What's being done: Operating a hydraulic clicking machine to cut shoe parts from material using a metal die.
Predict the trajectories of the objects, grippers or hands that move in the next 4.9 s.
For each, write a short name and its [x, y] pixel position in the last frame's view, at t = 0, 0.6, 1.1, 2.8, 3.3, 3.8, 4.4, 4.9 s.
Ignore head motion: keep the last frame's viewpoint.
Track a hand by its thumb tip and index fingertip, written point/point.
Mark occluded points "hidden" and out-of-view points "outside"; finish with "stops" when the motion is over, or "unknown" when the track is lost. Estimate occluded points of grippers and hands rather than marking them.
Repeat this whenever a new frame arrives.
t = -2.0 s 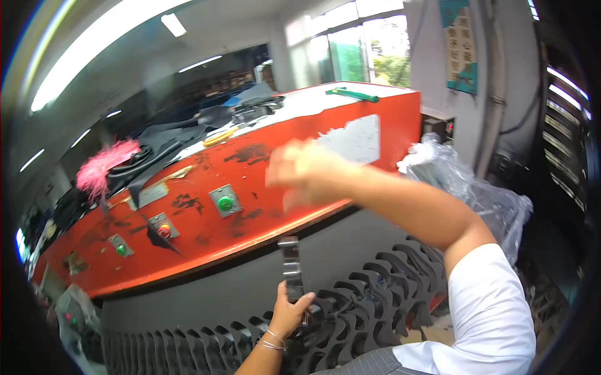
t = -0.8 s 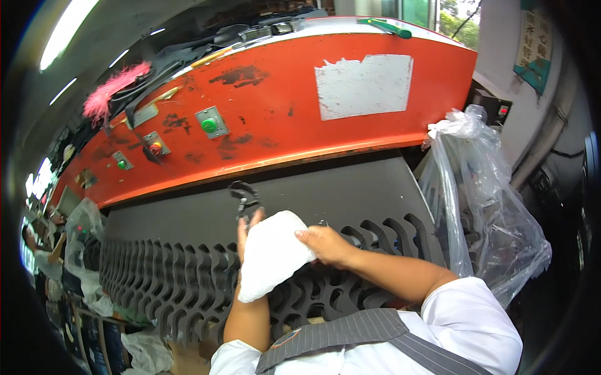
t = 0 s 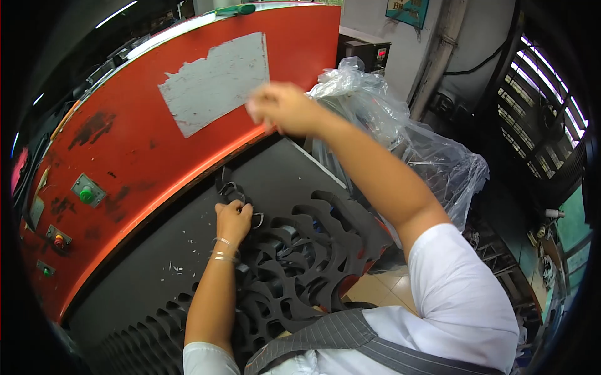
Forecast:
curved metal cutting die: [235, 195] [292, 160] [303, 148] hidden hidden hidden hidden [326, 139]
large dark gray foam sheet with cutouts: [221, 267] [221, 267] [221, 267] [221, 267] [229, 293] [233, 323] [247, 329] [246, 285]
left hand: [249, 207]/[245, 207] [285, 184]/[272, 176] [285, 197]/[275, 182] unknown
right hand: [249, 109]/[251, 103] [306, 205]/[302, 182] [308, 208]/[305, 187] [127, 294]/[125, 275] [296, 270]/[296, 223] [350, 295]/[350, 256] [367, 300]/[368, 268] [348, 179]/[324, 143]

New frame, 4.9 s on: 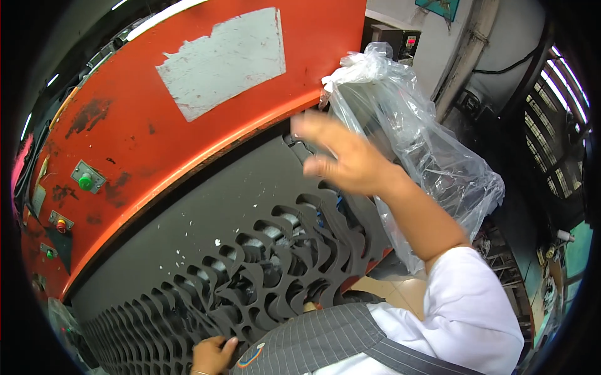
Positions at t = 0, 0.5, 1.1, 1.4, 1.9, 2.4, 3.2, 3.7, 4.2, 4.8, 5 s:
curved metal cutting die: [299, 145] [315, 167] [332, 153] [391, 110] [455, 192] [370, 178] [435, 176] [488, 209] [424, 159] [295, 172] [297, 168]
large dark gray foam sheet with cutouts: [225, 253] [248, 254] stops
curved gray foam cutout: hidden [314, 165] [327, 159] [382, 114] [449, 190] [361, 180] [405, 159] [401, 163] [395, 158] [384, 150] [384, 150]
left hand: [233, 343]/[224, 341] [300, 226]/[292, 211] [307, 203]/[303, 187] [311, 183]/[313, 166] [315, 166]/[316, 155] [296, 170]/[300, 160] [428, 180]/[418, 162] [394, 142]/[390, 146] [354, 130]/[355, 124] [284, 186]/[268, 170] [290, 190]/[269, 170]
right hand: [310, 189]/[299, 147] [322, 193]/[324, 187] [346, 151]/[338, 138] [422, 153]/[402, 121] [456, 239]/[455, 193] [377, 223]/[365, 182] [424, 217]/[428, 181] [468, 250]/[464, 218] [412, 201]/[392, 173] [313, 215]/[311, 169] [312, 215]/[307, 183]

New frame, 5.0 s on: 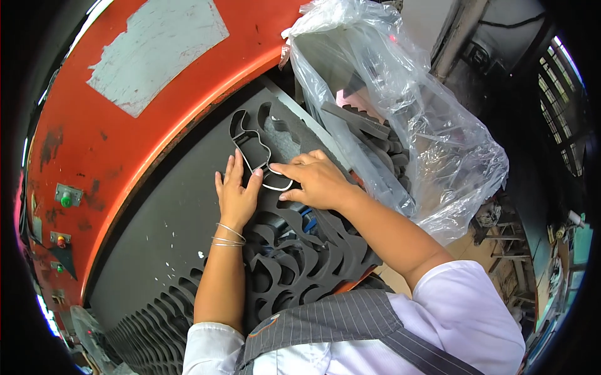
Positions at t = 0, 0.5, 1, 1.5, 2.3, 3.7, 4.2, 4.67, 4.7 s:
curved metal cutting die: [256, 152] [255, 139] [203, 157] [203, 157] [203, 157] [203, 157] [268, 140] [230, 203] [241, 197]
large dark gray foam sheet with cutouts: [211, 258] [207, 245] [169, 270] [169, 270] [176, 273] [211, 242] [204, 240] stops
curved gray foam cutout: hidden hidden hidden hidden hidden hidden [272, 140] [231, 183] [239, 178]
left hand: [261, 173]/[238, 152] [263, 159]/[240, 139] [96, 274]/[96, 269] [69, 303]/[73, 303] [180, 287]/[171, 284] [209, 331]/[202, 333] [196, 282]/[185, 254] [250, 182]/[254, 166] [263, 193]/[262, 168]
right hand: [285, 199]/[277, 164] [285, 182]/[276, 153] [203, 216]/[194, 182] [87, 242]/[85, 233] [234, 236]/[254, 214] [236, 158]/[240, 141] [288, 137]/[288, 127] [268, 243]/[267, 203] [275, 247]/[273, 209]

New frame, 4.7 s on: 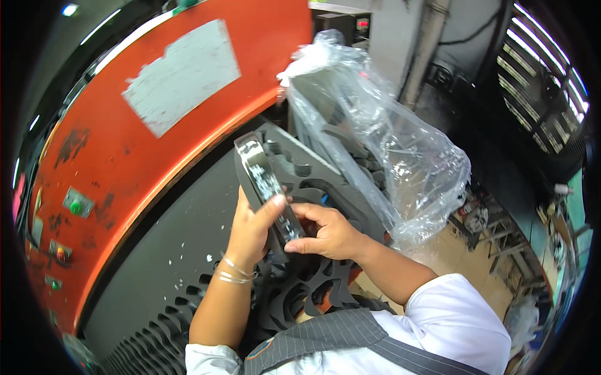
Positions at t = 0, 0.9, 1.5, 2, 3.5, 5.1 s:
curved metal cutting die: [269, 190] [420, 193] [231, 180] [239, 167] hidden [220, 187]
large dark gray foam sheet with cutouts: [214, 262] [214, 262] [214, 262] [214, 262] hidden [202, 284]
curved gray foam cutout: [255, 190] [329, 126] hidden hidden hidden hidden
left hand: [279, 198]/[274, 182] [358, 128]/[317, 112] [231, 189]/[217, 178] [242, 189]/[220, 173] [168, 331]/[162, 323] [220, 342]/[217, 347]
right hand: [291, 249]/[285, 218] [412, 248]/[413, 221] [252, 217]/[246, 180] [267, 210]/[256, 186] [225, 293]/[226, 268] [227, 216]/[231, 204]

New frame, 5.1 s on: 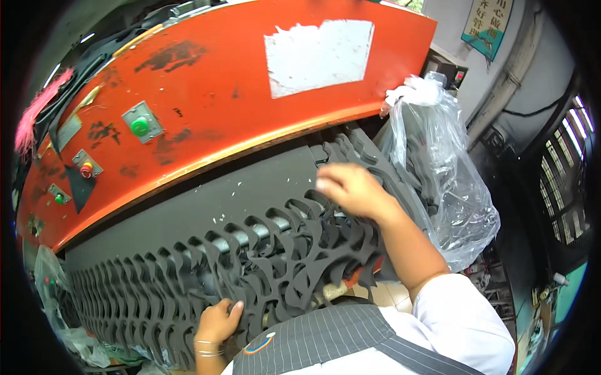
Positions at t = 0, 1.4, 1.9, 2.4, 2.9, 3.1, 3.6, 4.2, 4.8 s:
curved metal cutting die: [321, 159] [502, 209] [365, 173] [303, 165] [310, 176] [312, 182] hidden hidden hidden
large dark gray foam sheet with cutouts: [239, 244] [244, 244] [244, 244] [244, 244] [255, 242] [238, 262] [225, 274] [258, 234] [251, 236]
left hand: [242, 305]/[232, 310] [422, 131]/[406, 127] [332, 121]/[317, 112] [300, 173]/[285, 157] [304, 172]/[287, 156] [279, 194]/[277, 185] [42, 264]/[46, 261] [186, 268]/[173, 260] [187, 256]/[181, 257]
right hand: [320, 187]/[322, 178] [478, 249]/[480, 235] [370, 215]/[374, 182] [313, 210]/[319, 169] [318, 205]/[318, 169] [322, 206]/[326, 169] [131, 217]/[136, 197] [270, 237]/[281, 210] [265, 246]/[279, 231]

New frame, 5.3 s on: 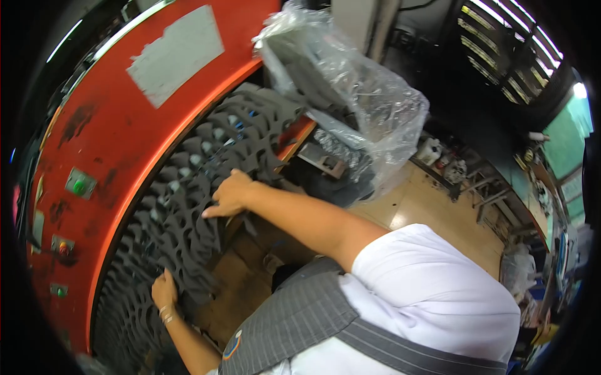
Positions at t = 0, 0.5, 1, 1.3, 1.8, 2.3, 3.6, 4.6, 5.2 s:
curved metal cutting die: hidden [197, 130] [211, 127] [214, 119] [382, 111] [403, 179] [183, 148] [163, 158] hidden
large dark gray foam sheet with cutouts: [178, 230] [181, 223] [173, 210] [173, 210] [173, 210] [173, 210] [173, 210] [173, 210] [169, 244]
curved gray foam cutout: hidden [198, 131] [208, 133] [201, 129] [297, 80] [291, 95] hidden hidden hidden
left hand: [166, 267]/[169, 276] [177, 304]/[170, 296] [177, 199]/[176, 186] [196, 126]/[199, 120] [307, 69]/[299, 69] [296, 100]/[287, 97] [193, 165]/[182, 157] [91, 324]/[82, 328] [153, 292]/[151, 287]
right hand: [207, 216]/[223, 202] [205, 136]/[211, 121] [213, 122]/[218, 121] [233, 143]/[232, 123] [363, 164]/[364, 149] [374, 220]/[381, 211] [212, 183]/[201, 152] [105, 237]/[98, 212] [210, 257]/[216, 240]

